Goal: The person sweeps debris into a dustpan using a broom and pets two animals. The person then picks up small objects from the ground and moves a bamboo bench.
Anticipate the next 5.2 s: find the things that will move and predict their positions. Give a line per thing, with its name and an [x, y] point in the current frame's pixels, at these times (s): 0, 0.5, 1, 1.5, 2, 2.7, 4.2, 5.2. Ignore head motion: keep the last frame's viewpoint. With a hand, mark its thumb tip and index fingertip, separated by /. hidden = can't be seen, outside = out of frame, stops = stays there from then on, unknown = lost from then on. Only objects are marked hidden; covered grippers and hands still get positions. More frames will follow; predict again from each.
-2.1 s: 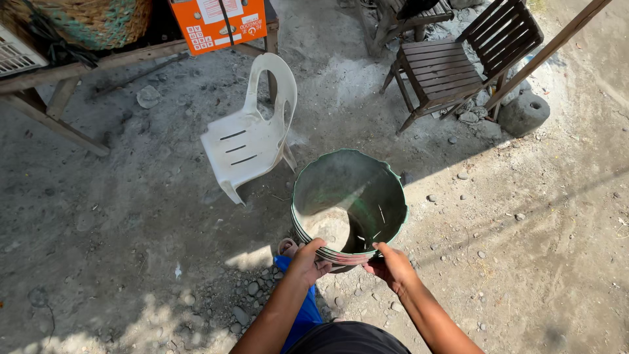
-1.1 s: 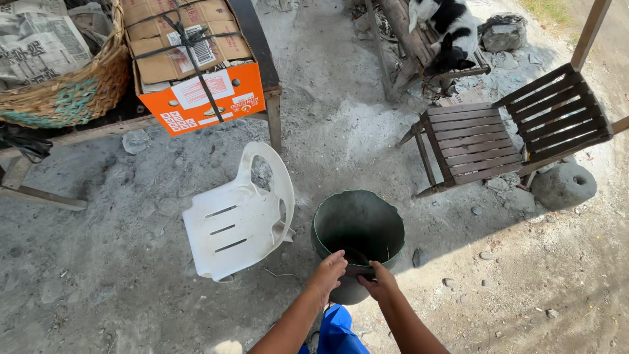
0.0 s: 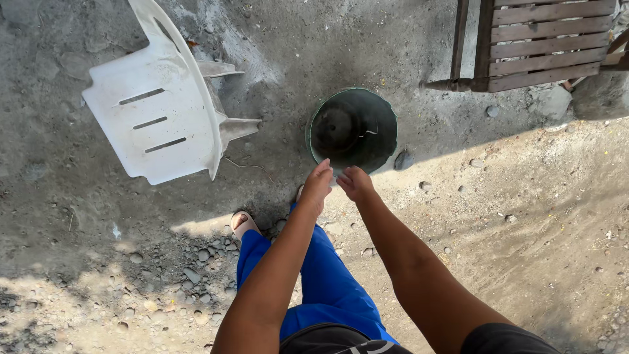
left hand: [329, 170]/[328, 160] [220, 202]/[218, 178] outside outside outside outside outside outside
right hand: [349, 167]/[349, 166] [253, 188]/[240, 176] outside outside outside outside outside outside

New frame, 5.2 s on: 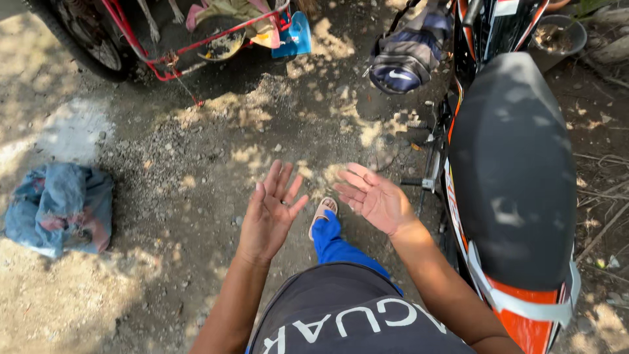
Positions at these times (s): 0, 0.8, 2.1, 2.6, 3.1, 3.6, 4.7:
blue long-handled dustpan: [293, 35] [293, 35] [293, 35] outside outside outside outside
short stick broom: [309, 8] [309, 8] outside outside outside outside outside
left hand: [256, 181]/[278, 161] outside outside outside outside outside outside
right hand: [372, 172]/[348, 164] outside outside outside outside outside outside

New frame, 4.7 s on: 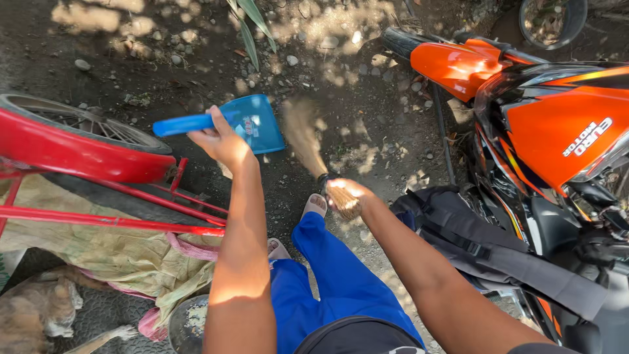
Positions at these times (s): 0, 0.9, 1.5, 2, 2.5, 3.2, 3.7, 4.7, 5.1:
blue long-handled dustpan: [246, 126] [192, 71] [161, 9] outside outside outside outside outside outside
short stick broom: [314, 162] [276, 121] [258, 38] outside outside outside outside outside outside
left hand: [213, 111]/[200, 113] [168, 42]/[160, 40] outside outside outside outside outside outside outside
right hand: [332, 181]/[329, 189] [309, 152]/[307, 148] [279, 78]/[283, 82] [307, 23]/[304, 25] [294, 9]/outside outside outside [311, 1]/[312, 1] [277, 45]/[280, 48]

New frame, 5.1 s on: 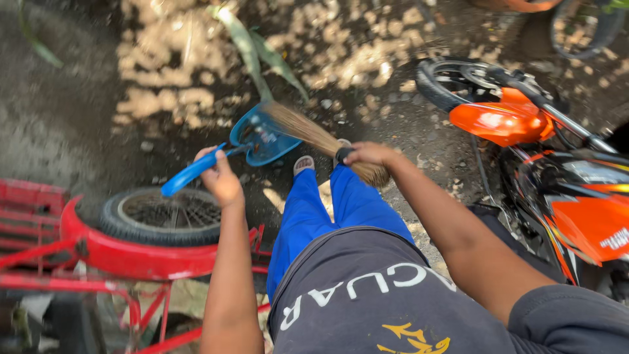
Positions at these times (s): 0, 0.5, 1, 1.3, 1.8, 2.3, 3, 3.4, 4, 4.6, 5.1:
blue long-handled dustpan: [261, 136] [330, 118] [410, 57] outside outside outside [456, 66] [436, 149] [431, 272] [436, 351] outside
short stick broom: [322, 141] [375, 121] [444, 98] [486, 59] [484, 51] [507, 41] [427, 107] [395, 182] [355, 289] [372, 352] outside
left hand: [220, 152]/[213, 147] [275, 111]/[271, 103] [380, 45]/[376, 31] outside outside outside [471, 45]/[478, 33] [458, 127]/[464, 121] [461, 265]/[466, 262] outside outside
right hand: [348, 162]/[345, 155] [381, 162]/[372, 168] [433, 138]/[429, 131] [469, 88]/[459, 92] [493, 81]/[482, 78] [500, 74]/[490, 73] [410, 129]/[399, 130] [370, 195]/[355, 191] [346, 285]/[340, 275] outside/[365, 346] outside

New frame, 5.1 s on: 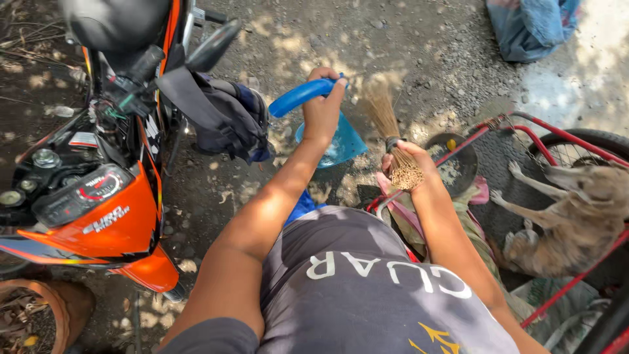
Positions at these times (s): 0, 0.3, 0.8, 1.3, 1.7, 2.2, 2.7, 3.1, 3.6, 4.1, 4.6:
blue long-handled dustpan: [334, 140] [327, 77] outside outside outside outside outside outside outside outside outside
short stick broom: [389, 133] [387, 85] [389, 0] outside outside outside outside outside outside outside outside
left hand: [341, 79]/[336, 77] [336, 22]/[329, 25] outside outside outside outside outside outside outside outside outside
right hand: [399, 141]/[392, 147] [396, 102]/[388, 108] [401, 14]/[393, 26] outside outside outside outside outside outside outside outside

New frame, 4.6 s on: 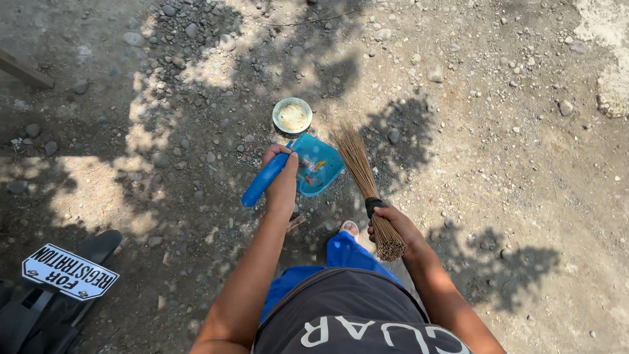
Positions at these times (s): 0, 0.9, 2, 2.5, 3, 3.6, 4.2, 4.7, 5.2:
blue long-handled dustpan: [311, 165] outside outside outside outside outside outside outside outside
short stick broom: [367, 189] outside outside outside outside outside outside outside outside
left hand: [295, 153]/[289, 151] outside outside outside outside outside outside outside outside
right hand: [377, 209]/[374, 204] outside outside outside outside outside outside outside outside

